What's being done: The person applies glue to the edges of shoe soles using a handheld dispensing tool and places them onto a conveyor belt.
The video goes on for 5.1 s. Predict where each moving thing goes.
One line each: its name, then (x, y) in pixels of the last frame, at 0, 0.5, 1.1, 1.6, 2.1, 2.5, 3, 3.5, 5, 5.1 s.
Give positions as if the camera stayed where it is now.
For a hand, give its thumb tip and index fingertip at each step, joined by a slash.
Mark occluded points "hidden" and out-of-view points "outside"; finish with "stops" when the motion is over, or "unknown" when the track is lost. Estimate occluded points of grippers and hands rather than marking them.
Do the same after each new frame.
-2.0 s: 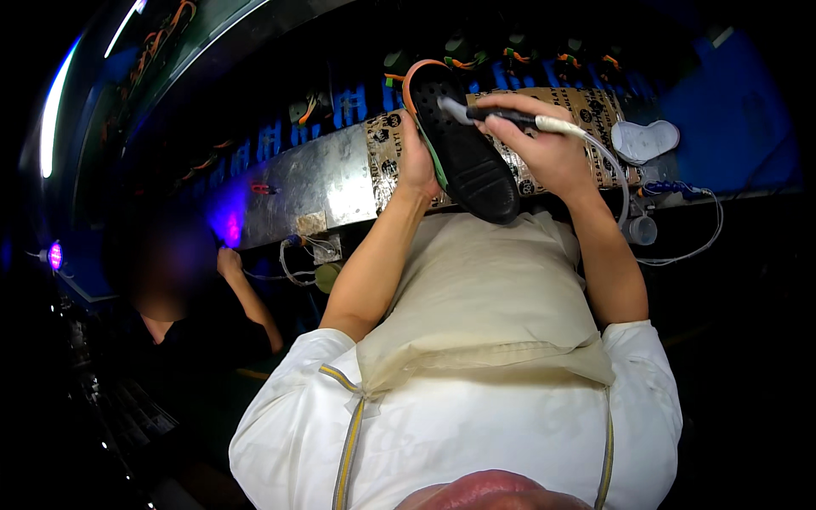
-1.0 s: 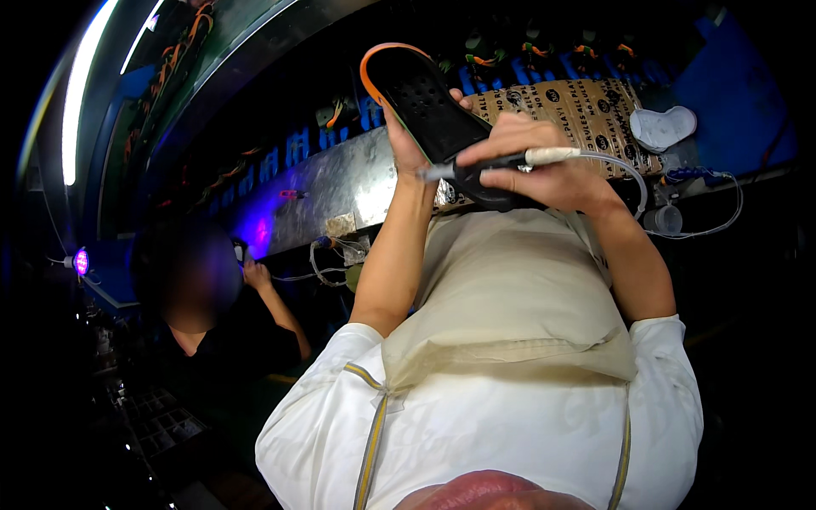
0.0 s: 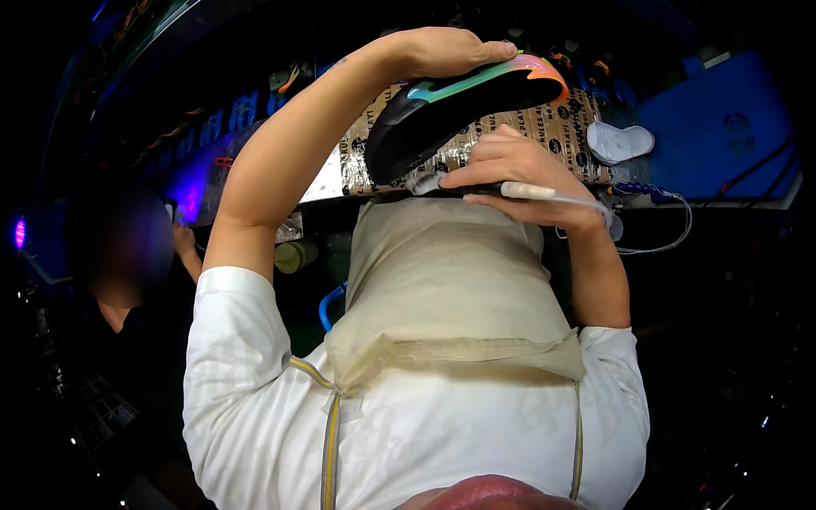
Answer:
glue brush pen with hose: (482, 189) (509, 172) (539, 148) (532, 160) (515, 153) (545, 147) (468, 100) (459, 155) (437, 144) (426, 182)
black sole with orange-green trim: (462, 108) (426, 114) outside outside stops
black sole with orange-green trim: hidden hidden hidden outside (174, 4) (214, 10) (425, 143) (411, 125) (368, 90) (361, 80)
left hand: (518, 51)/(489, 75) (477, 53)/(456, 77) unknown
right hand: (468, 195)/(448, 175) (490, 179)/(474, 155) (521, 155)/(519, 124) (524, 168)/(523, 143) (506, 162)/(504, 137) (531, 145)/(526, 127) (452, 102)/(445, 90) (448, 157)/(441, 142) (415, 153)/(411, 139) (418, 178)/(407, 161)

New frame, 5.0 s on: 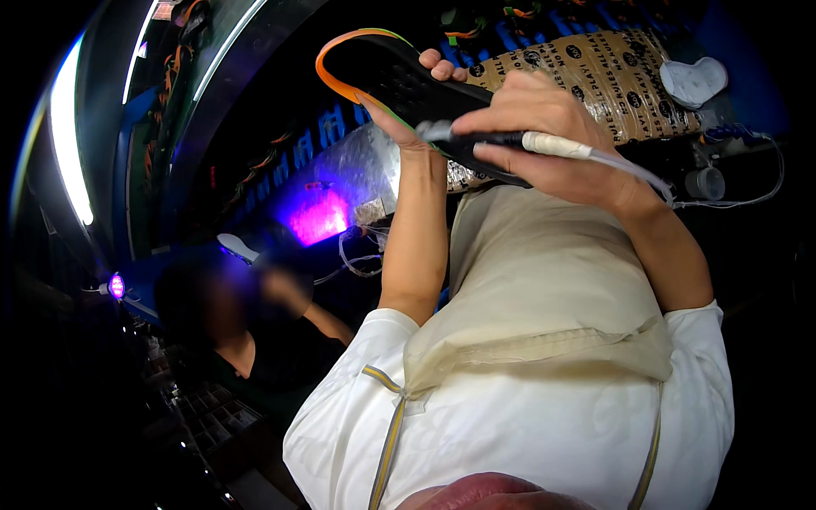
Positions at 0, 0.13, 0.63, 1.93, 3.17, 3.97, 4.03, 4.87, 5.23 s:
glue brush pen with hose: (500, 138) (500, 180) (536, 158) (602, 105) (570, 118) (563, 109) (565, 109) (590, 92) (562, 85)
black sole with orange-green trim: (414, 97) (403, 89) (434, 59) (394, 20) outside outside outside outside hidden
black sole with orange-green trim: hidden hidden hidden hidden (200, 10) outside outside (369, 39) (483, 123)
left hand: (339, 91)/(410, 60) (329, 84)/(398, 50) (339, 8)/outside outside (214, 17)/(210, 17) outside outside (355, 44)/(362, 34) (423, 106)/(474, 85)
right hand: (480, 153)/(470, 140) (492, 177)/(474, 163) (525, 183)/(501, 162) (583, 124)/(564, 89) (561, 116)/(558, 97) (553, 108)/(550, 88) (554, 107)/(550, 87) (580, 93)/(576, 79) (549, 87)/(537, 73)

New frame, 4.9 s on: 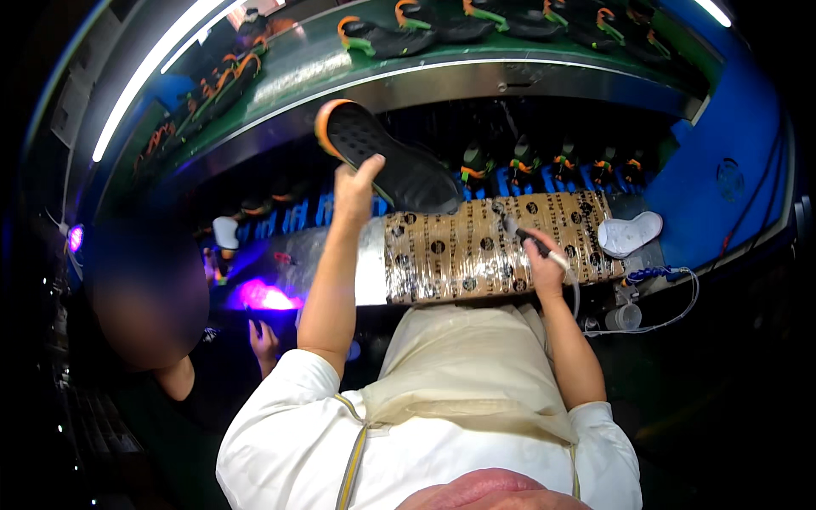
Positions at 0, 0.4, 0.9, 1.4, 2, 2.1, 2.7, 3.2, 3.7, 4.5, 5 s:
glue brush pen with hose: (534, 242) (512, 236) (473, 247) (464, 226) (461, 244) (443, 276) (457, 306) (474, 295) (476, 287) (520, 246) (512, 275)
black sole with orange-green trim: (386, 158) (445, 252) (460, 254) (453, 254) (441, 249) (427, 232) (398, 202) (441, 202) (486, 203) (394, 128) (347, 41)
left hand: (376, 158)/(382, 151) (401, 225)/(446, 221) (417, 219)/(463, 218) (413, 210)/(460, 201) (396, 206)/(442, 195) (391, 205)/(440, 194) (351, 167)/(409, 172) (415, 115)/(479, 138) (512, 147)/(508, 168) (354, 72)/(408, 82) (286, 50)/(281, 51)
right hand: (526, 242)/(526, 231) (503, 236)/(497, 224) (465, 253)/(462, 238) (453, 226)/(447, 207) (444, 256)/(435, 241) (436, 274)/(425, 261) (445, 302)/(433, 287) (462, 301)/(448, 286) (469, 291)/(453, 273) (509, 259)/(505, 234) (503, 283)/(498, 261)

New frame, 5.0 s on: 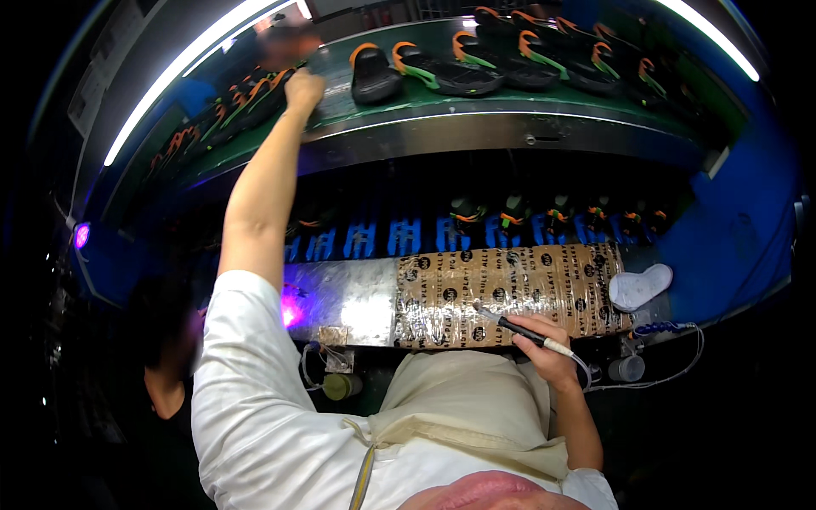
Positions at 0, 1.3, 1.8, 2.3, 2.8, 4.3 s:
glue brush pen with hose: (524, 331) (556, 303) (509, 280) (523, 275) (500, 292) (505, 352)
black sole with orange-green trim: (270, 97) (421, 261) (485, 309) (480, 293) (478, 305) (505, 248)
left hand: (310, 73)/(305, 74) (386, 234)/(424, 225) (441, 267)/(490, 268) (432, 252)/(489, 254) (433, 250)/(485, 251) (521, 169)/(547, 199)
right hand: (514, 339)/(511, 317) (545, 303)/(541, 286) (492, 282)/(492, 267) (504, 284)/(503, 263) (488, 296)/(485, 276) (490, 356)/(476, 337)

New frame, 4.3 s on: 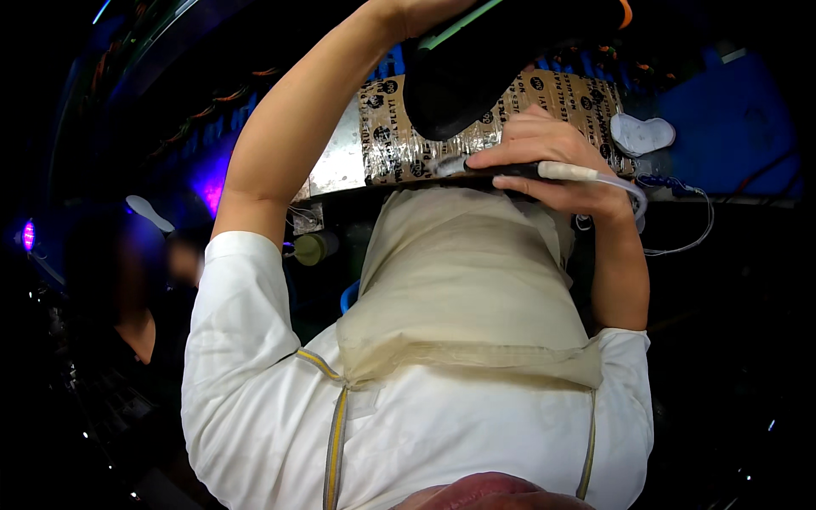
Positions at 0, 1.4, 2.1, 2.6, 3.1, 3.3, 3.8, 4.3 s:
glue brush pen with hose: (516, 168) (520, 141) (504, 142) (504, 137) (512, 134) (525, 133) (556, 126) (509, 133)
black sole with orange-green trim: (500, 48) outside outside outside hidden hidden hidden hidden
black sole with orange-green trim: hidden hidden hidden hidden outside (369, 52) (454, 139) (468, 113)
right hand: (496, 175)/(476, 148) (510, 149)/(503, 127) (496, 142)/(499, 121) (492, 137)/(497, 114) (499, 130)/(500, 112) (508, 127)/(510, 111) (542, 126)/(537, 112) (499, 135)/(494, 116)

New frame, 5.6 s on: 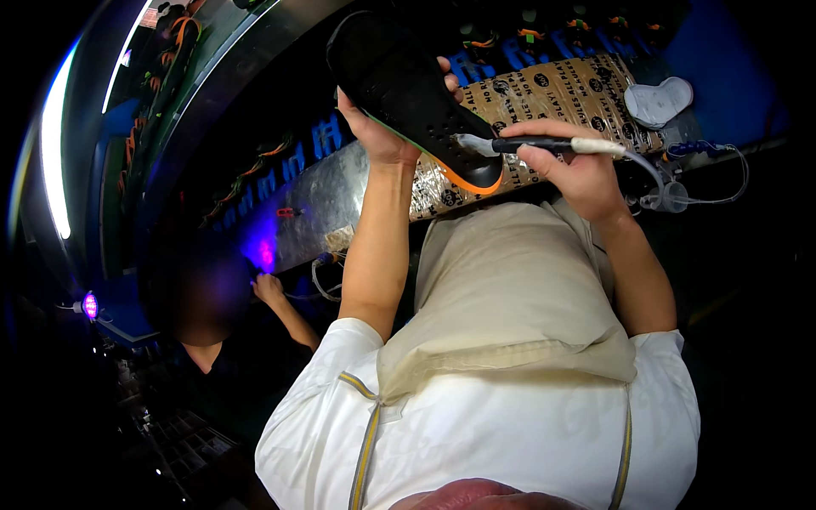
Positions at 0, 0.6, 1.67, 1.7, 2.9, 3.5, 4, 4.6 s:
glue brush pen with hose: (542, 145) (544, 167) (570, 156) (566, 160) (596, 137) (593, 133) (581, 135) (577, 134)
black sole with orange-green trim: (411, 102) (509, 57) (505, 114) (503, 115) (428, 97) (482, 107) outside outside
left hand: (331, 88)/(418, 45) outside/(519, 16) (552, 54)/(533, 74) (552, 55)/(533, 76) (341, 81)/(402, 65) (370, 110)/(395, 96) unknown
right hand: (519, 157)/(502, 137) (525, 182)/(502, 158) (549, 175)/(527, 150) (549, 177)/(528, 154) (590, 150)/(577, 124) (571, 124)/(570, 114) (573, 134)/(569, 122) (569, 132)/(566, 120)

